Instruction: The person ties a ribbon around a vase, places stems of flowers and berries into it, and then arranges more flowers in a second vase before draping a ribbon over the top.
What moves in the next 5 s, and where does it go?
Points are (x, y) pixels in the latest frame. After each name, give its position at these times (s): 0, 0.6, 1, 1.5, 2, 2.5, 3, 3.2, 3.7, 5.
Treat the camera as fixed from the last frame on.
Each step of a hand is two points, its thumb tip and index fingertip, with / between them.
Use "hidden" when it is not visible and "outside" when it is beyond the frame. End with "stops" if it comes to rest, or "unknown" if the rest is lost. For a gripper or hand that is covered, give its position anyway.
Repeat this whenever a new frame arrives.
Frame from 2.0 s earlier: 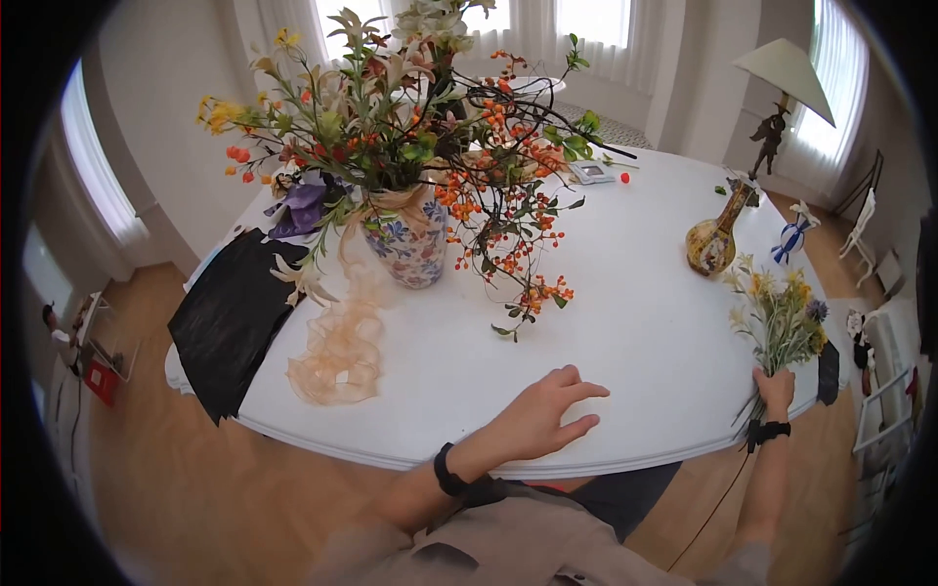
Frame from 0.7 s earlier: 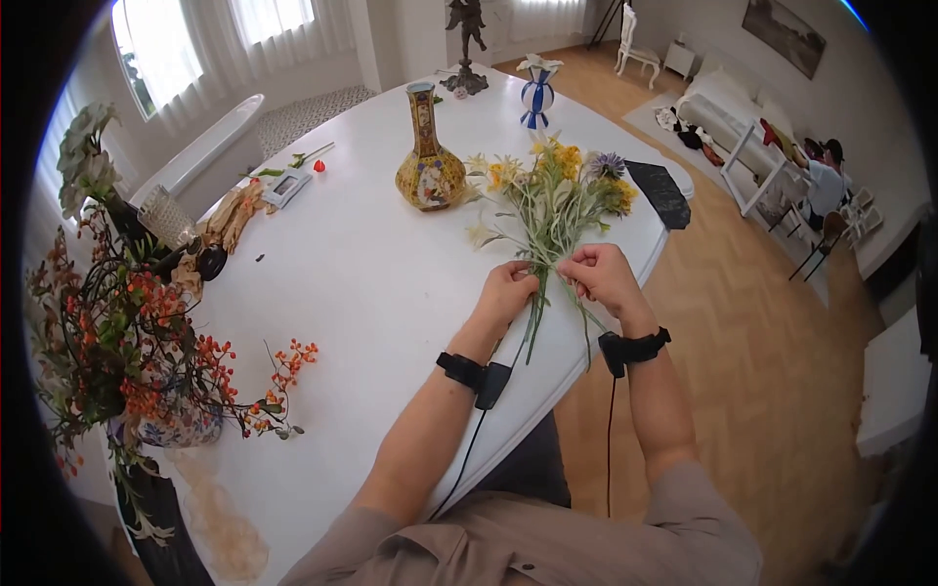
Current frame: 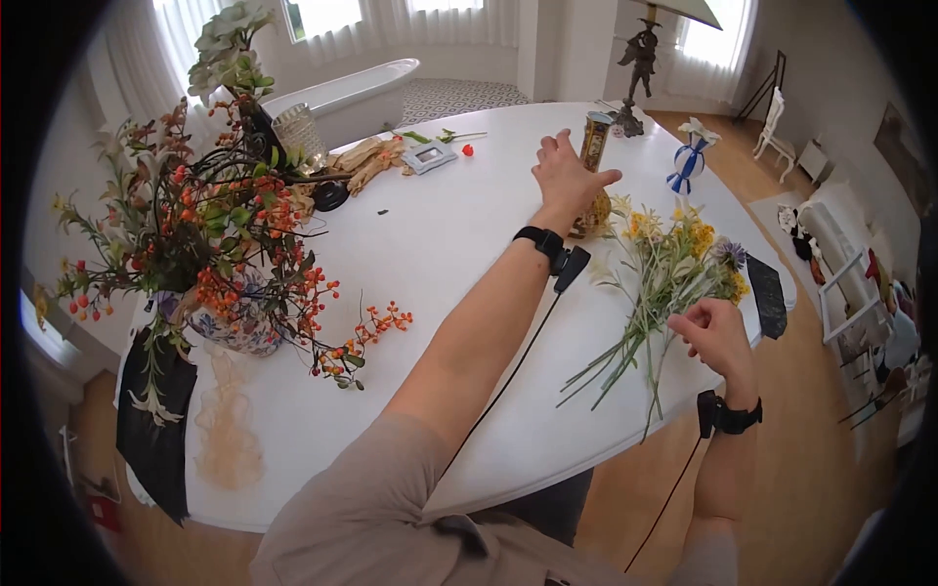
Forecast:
yellow patterned long-neck vase: (591, 202) (561, 214) (509, 253) (476, 266) (514, 266) stops
stem with small round pale pink flowers: (670, 293) (670, 293) (670, 293) (670, 293) (668, 298) (675, 304) (746, 245) (751, 222) (708, 237) outside
branching stem with spiky cream flowers: (638, 267) (638, 267) (638, 267) (638, 267) (638, 267) (637, 266) (640, 272) (639, 287) (620, 288) (616, 295)
cream lily stems: (670, 271) (670, 271) (670, 271) (670, 271) (670, 271) (672, 271) (674, 273) (673, 279) (662, 276) (659, 289)
yellow flower sprigs: (684, 234) (684, 234) (684, 234) (684, 234) (684, 234) (688, 238) (687, 243) (674, 242) (647, 242) (643, 247)
left hand: (613, 178)/(564, 133) (571, 180)/(562, 165) (519, 214)/(507, 205) (487, 227)/(462, 224) (532, 238)/(492, 216) (633, 365)/(635, 346) (625, 369)/(631, 346) (641, 354)/(640, 364) (629, 340)/(626, 350) (620, 355)/(619, 355)
right hand: (675, 320)/(688, 330) (551, 153)/(573, 151) (496, 190)/(518, 183) (677, 328)/(685, 343) (650, 336)/(663, 354) (670, 310)/(662, 318) (737, 259)/(729, 271) (742, 230)/(732, 245) (707, 235)/(694, 245) (569, 7)/(572, 26)

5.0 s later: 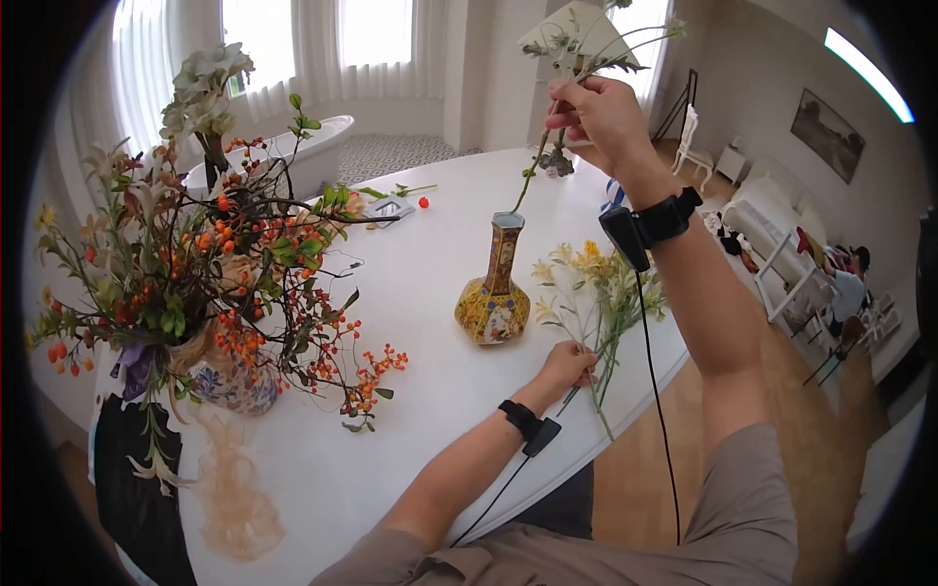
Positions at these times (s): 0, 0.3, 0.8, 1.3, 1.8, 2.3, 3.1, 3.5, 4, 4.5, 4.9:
stem with small round pale pink flowers: (573, 76) (530, 146) (508, 189) (495, 184) (495, 184) (495, 184) (495, 184) (495, 184) (487, 181) (461, 152) (456, 156)
branching stem with spiky cream flowers: (579, 311) (576, 310) (581, 300) (588, 289) (645, 273) (653, 58) (571, 100) (564, 118) (564, 118) (571, 74) (579, 81)
cream lily stems: (616, 297) (624, 293) (638, 285) stops
yellow flower sprigs: (601, 264) (613, 259) (633, 252) (645, 249) (601, 258) stops
left hand: (596, 356)/(594, 357) (594, 355)/(592, 356) (596, 355)/(595, 356) (604, 346)/(604, 341) (636, 352)/(635, 341) (521, 254)/(488, 228) (519, 257)/(505, 241) (507, 216)/(502, 202) (499, 200)/(505, 199) (489, 177)/(492, 177) (497, 180)/(489, 166)
right hand: (557, 88)/(556, 102) (515, 161)/(517, 171) (502, 210)/(495, 215) (606, 241)/(599, 258) (656, 252)/(634, 264) (678, 22)/(655, 28) (553, 90)/(542, 110) (546, 109)/(535, 133) (549, 119)/(537, 141) (566, 54)/(550, 77) (586, 52)/(567, 73)

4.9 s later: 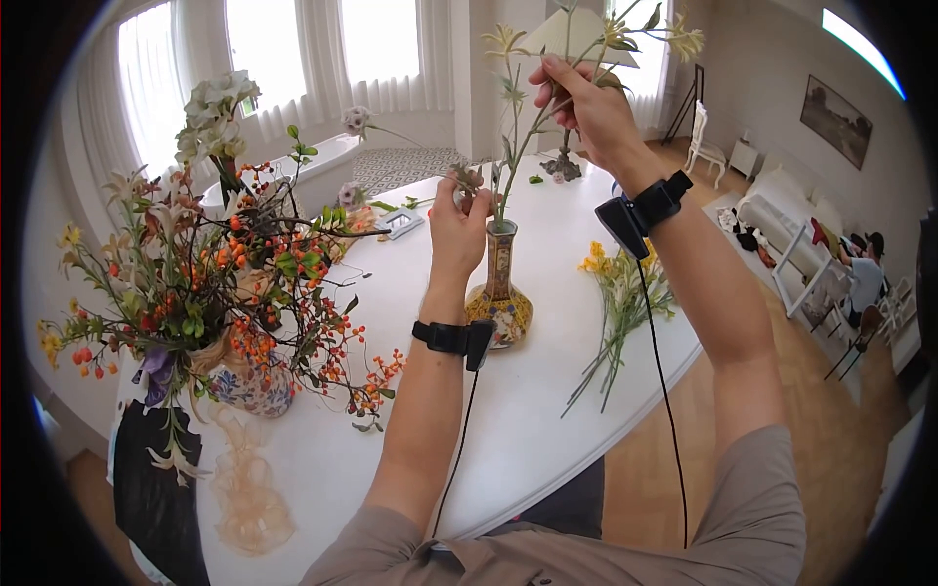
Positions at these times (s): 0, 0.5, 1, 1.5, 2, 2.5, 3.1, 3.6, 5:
stem with small round pale pink flowers: (447, 170) (451, 163) (449, 190) (443, 201) (454, 196) stops
branching stem with spiky cream flowers: (558, 88) (565, 105) (533, 170) (522, 166) (505, 166) stops
stem with spiky purple flowers: (675, 260) (675, 260) (675, 260) (675, 260) (675, 260) (675, 260) (681, 265) (692, 276) (682, 288)
white blossom stem: hidden hidden hidden hidden (656, 285) (656, 285) (657, 286) (673, 271) (666, 282)
cream lily stems: (623, 289) (623, 289) (623, 289) (623, 289) (623, 289) (628, 280) (628, 290) (614, 279) (588, 280)
yellow flower sprigs: (604, 261) (604, 261) (604, 261) (604, 261) (604, 261) (637, 253) stops
left hand: (486, 191)/(479, 178) (485, 187)/(478, 176) (488, 214)/(481, 210) (488, 224)/(483, 213) (543, 331)/(540, 326) (589, 354)/(585, 353) (598, 364)/(588, 350) (566, 338)/(567, 348) (567, 345)/(567, 343)
right hand: (553, 61)/(538, 83) (550, 91)/(540, 114) (511, 186)/(504, 206) (499, 206)/(499, 224) (640, 303)/(640, 317) (626, 324)/(629, 328) (618, 320)/(616, 332) (634, 306)/(630, 317) (617, 297)/(625, 306)

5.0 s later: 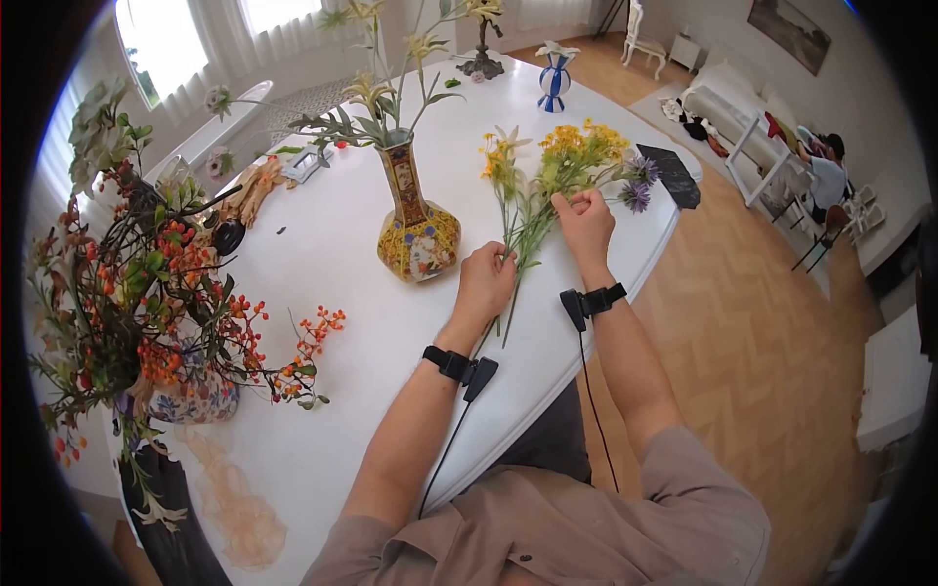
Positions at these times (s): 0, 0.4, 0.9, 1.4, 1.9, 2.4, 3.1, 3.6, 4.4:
stem with spiky purple flowers: (638, 182) (640, 171) outside outside outside outside stops
white blossom stem: (616, 176) (637, 155) outside outside (406, 58) (402, 122) (573, 143) hidden outside
cream lily stems: (520, 183) (503, 188) (482, 181) (439, 212) stops
yellow flower sprigs: (572, 148) (537, 143) (503, 142) (492, 146) stops
left hand: (508, 262)/(508, 259) (493, 252)/(497, 252) (511, 263)/(492, 266) (385, 137)/(385, 131) (380, 139)/(401, 126) (375, 135)/(396, 126) (384, 142)/(397, 142) stops
right hand: (558, 197)/(570, 207) (612, 203)/(606, 210) (588, 14)/(572, 20) (392, 48)/(400, 64) (390, 98)/(402, 97) (425, 103)/(425, 91) outside unknown

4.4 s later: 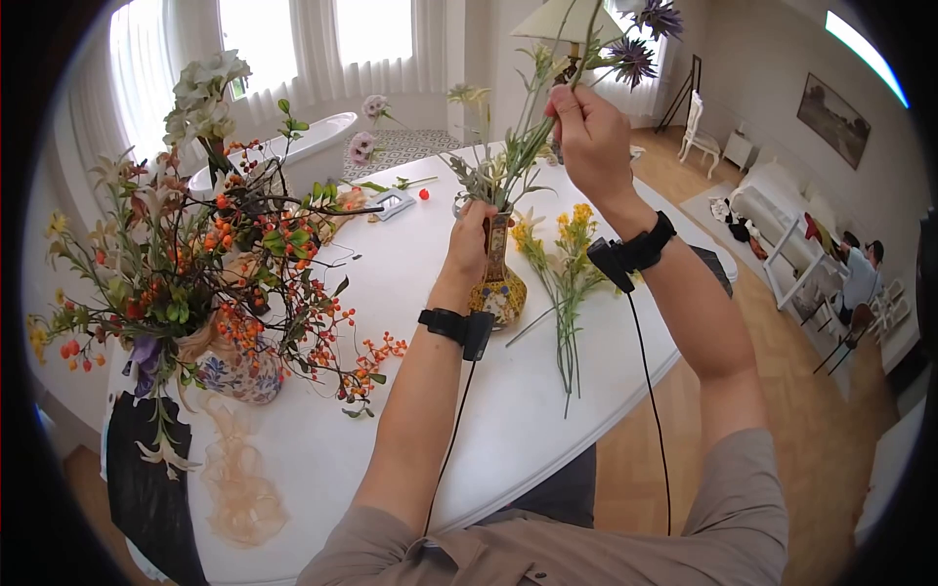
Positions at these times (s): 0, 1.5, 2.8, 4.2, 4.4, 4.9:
white blossom stem: (586, 44) (523, 101) (511, 94) stops
cream lily stems: (564, 265) (564, 265) (564, 265) (625, 246) (609, 255) (613, 255)
yellow flower sprigs: (575, 230) (575, 230) (575, 230) (572, 219) (555, 226) (583, 227)
left hand: (484, 205)/(497, 206) (485, 198)/(497, 190) (488, 200)/(501, 193) (574, 317)/(584, 326) (580, 321)/(587, 328) (562, 323)/(571, 328)
right hand: (559, 92)/(553, 115) (500, 200)/(513, 205) (600, 284)/(604, 303) (602, 294)/(606, 288) (592, 303)/(596, 297) (612, 293)/(614, 290)

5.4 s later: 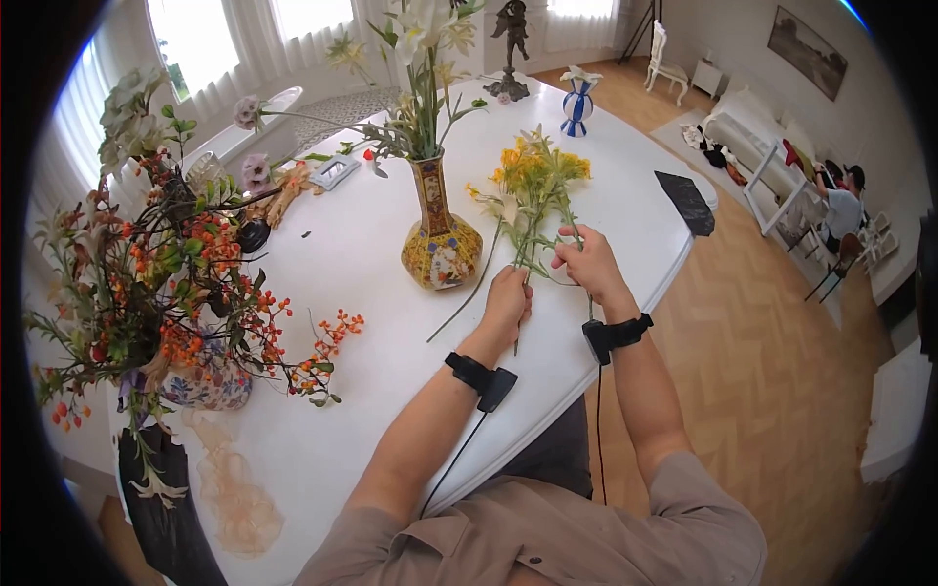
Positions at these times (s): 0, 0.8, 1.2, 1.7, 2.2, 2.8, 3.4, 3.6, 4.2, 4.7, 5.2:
cream lily stems: (542, 205) (619, 156) (635, 174) (558, 226) (536, 218) (537, 219) (670, 78) outside outside outside (369, 19)
yellow flower sprigs: (535, 166) (525, 159) (524, 172) (497, 179) (491, 178) (479, 180) (467, 187) stops
left hand: (525, 271)/(530, 280) (506, 271)/(509, 279) (510, 281)/(498, 275) (495, 315)/(486, 287) (493, 324)/(479, 314) (508, 303)/(510, 306) (492, 305)/(467, 289) (417, 188)/(403, 193) (405, 144)/(420, 133) (408, 134)/(422, 127) (398, 153)/(409, 138)
right hand: (557, 249)/(560, 236) (678, 173)/(668, 161) (634, 202)/(643, 181) (526, 275)/(533, 276) (514, 286)/(514, 282) (531, 271)/(526, 271) (631, 133)/(617, 131) (584, 44)/(571, 60) (408, 11)/(437, 41) (393, 71)/(430, 88) (388, 121)/(418, 130)

